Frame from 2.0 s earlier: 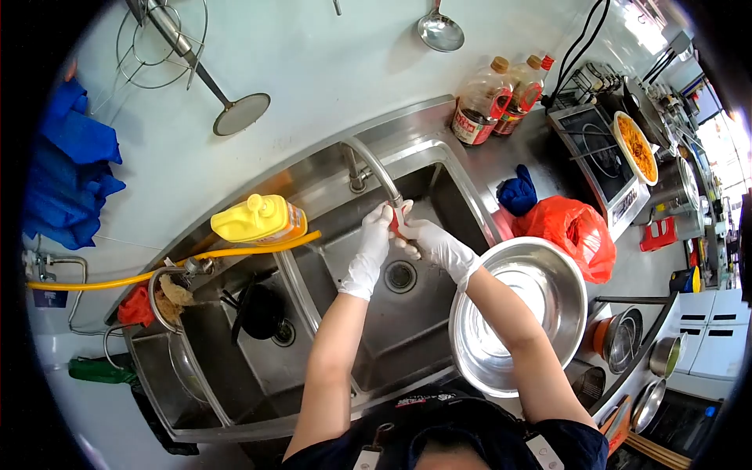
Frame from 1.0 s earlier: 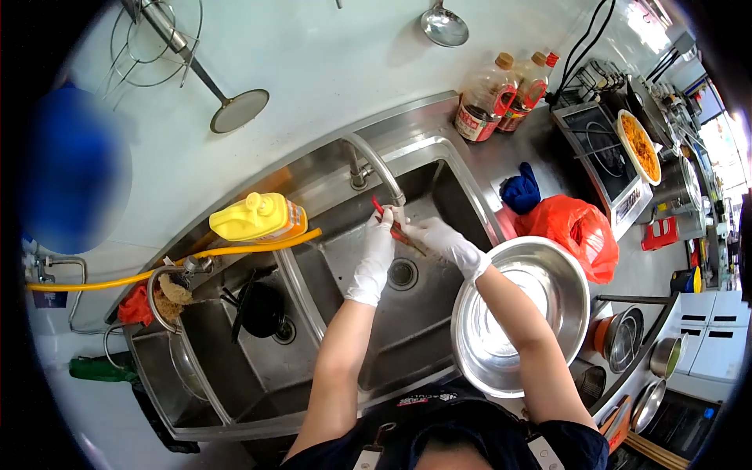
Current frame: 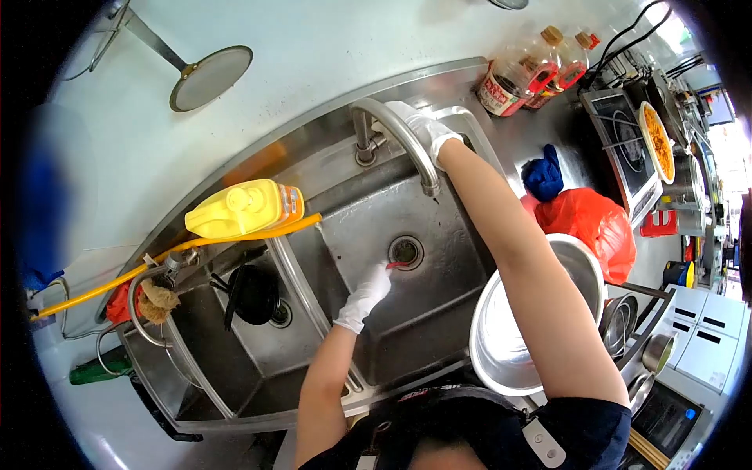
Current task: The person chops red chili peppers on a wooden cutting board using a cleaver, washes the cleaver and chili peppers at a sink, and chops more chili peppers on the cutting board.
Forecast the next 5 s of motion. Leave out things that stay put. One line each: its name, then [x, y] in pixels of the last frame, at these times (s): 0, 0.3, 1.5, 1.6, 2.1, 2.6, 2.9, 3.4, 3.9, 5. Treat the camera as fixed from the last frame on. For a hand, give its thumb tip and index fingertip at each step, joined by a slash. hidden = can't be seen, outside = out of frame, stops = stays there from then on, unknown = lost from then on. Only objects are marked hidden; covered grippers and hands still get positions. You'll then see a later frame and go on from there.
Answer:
whole red chili peppers: [394, 267] [351, 284] [610, 409] [616, 412] [611, 419] [604, 421] [601, 424] [600, 425] [602, 420] [601, 419]
left hand: [390, 271]/[386, 269] [359, 257]/[376, 261] [612, 420]/[611, 410] [616, 415]/[613, 410] [611, 420]/[609, 418] [604, 422]/[606, 418] [599, 424]/[603, 422] stops
right hand: [376, 133]/[374, 132] [459, 141]/[452, 134] [567, 448]/[566, 443] [576, 446]/[577, 444] [580, 438]/[584, 438] [587, 452]/[583, 451] stops

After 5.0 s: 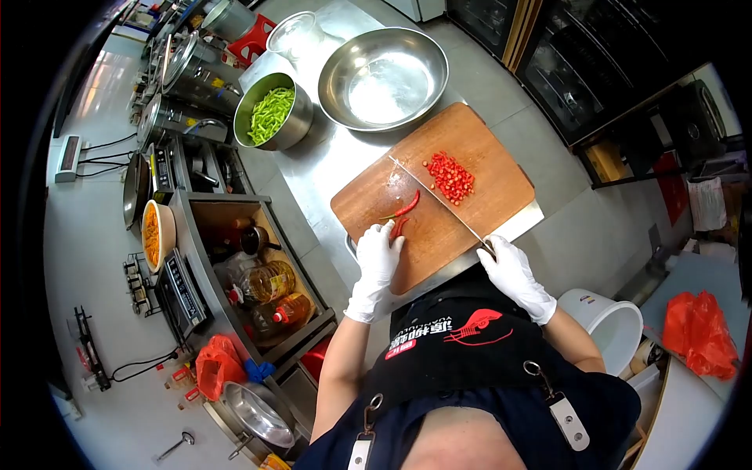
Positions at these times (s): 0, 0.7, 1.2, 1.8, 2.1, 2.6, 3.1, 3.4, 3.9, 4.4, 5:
whole red chili peppers: [402, 216] [416, 201] [416, 200] [415, 201] [416, 199] [414, 201] [415, 200] [414, 201] [414, 203] [418, 204] [427, 201]
steel cleaver with wooden handle: [441, 203] [440, 199] [428, 203] [424, 202] [433, 198] [420, 206] [427, 206] [425, 200] [426, 204] [434, 193] [453, 197]
left hand: [398, 239]/[391, 226] [416, 211]/[412, 203] [415, 208]/[413, 205] [415, 209]/[413, 206] [416, 208]/[414, 205] [416, 210]/[414, 205] [416, 207]/[414, 206] [416, 208]/[414, 205] [416, 208]/[414, 205] [420, 210]/[417, 206] [424, 215]/[417, 203]
right hand: [482, 251]/[487, 242] [482, 249]/[485, 237] [476, 253]/[481, 244] [464, 248]/[474, 246] [476, 248]/[483, 247] [462, 251]/[473, 250] [469, 253]/[478, 251] [463, 247]/[473, 245] [468, 252]/[476, 250] [470, 242]/[479, 243] [489, 253]/[498, 251]

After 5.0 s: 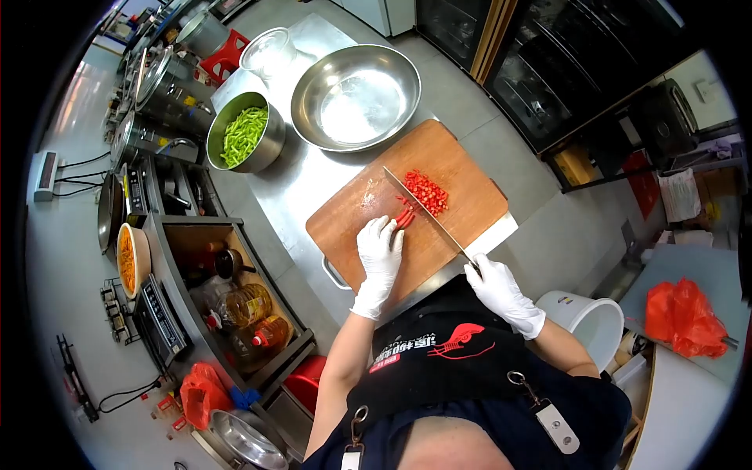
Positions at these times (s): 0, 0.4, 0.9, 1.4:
steel cleaver with wooden handle: [430, 216] [418, 226] [413, 215] [417, 216]
right hand: [467, 268]/[476, 265] [461, 270]/[471, 269] [452, 257]/[461, 257] [457, 261]/[468, 262]

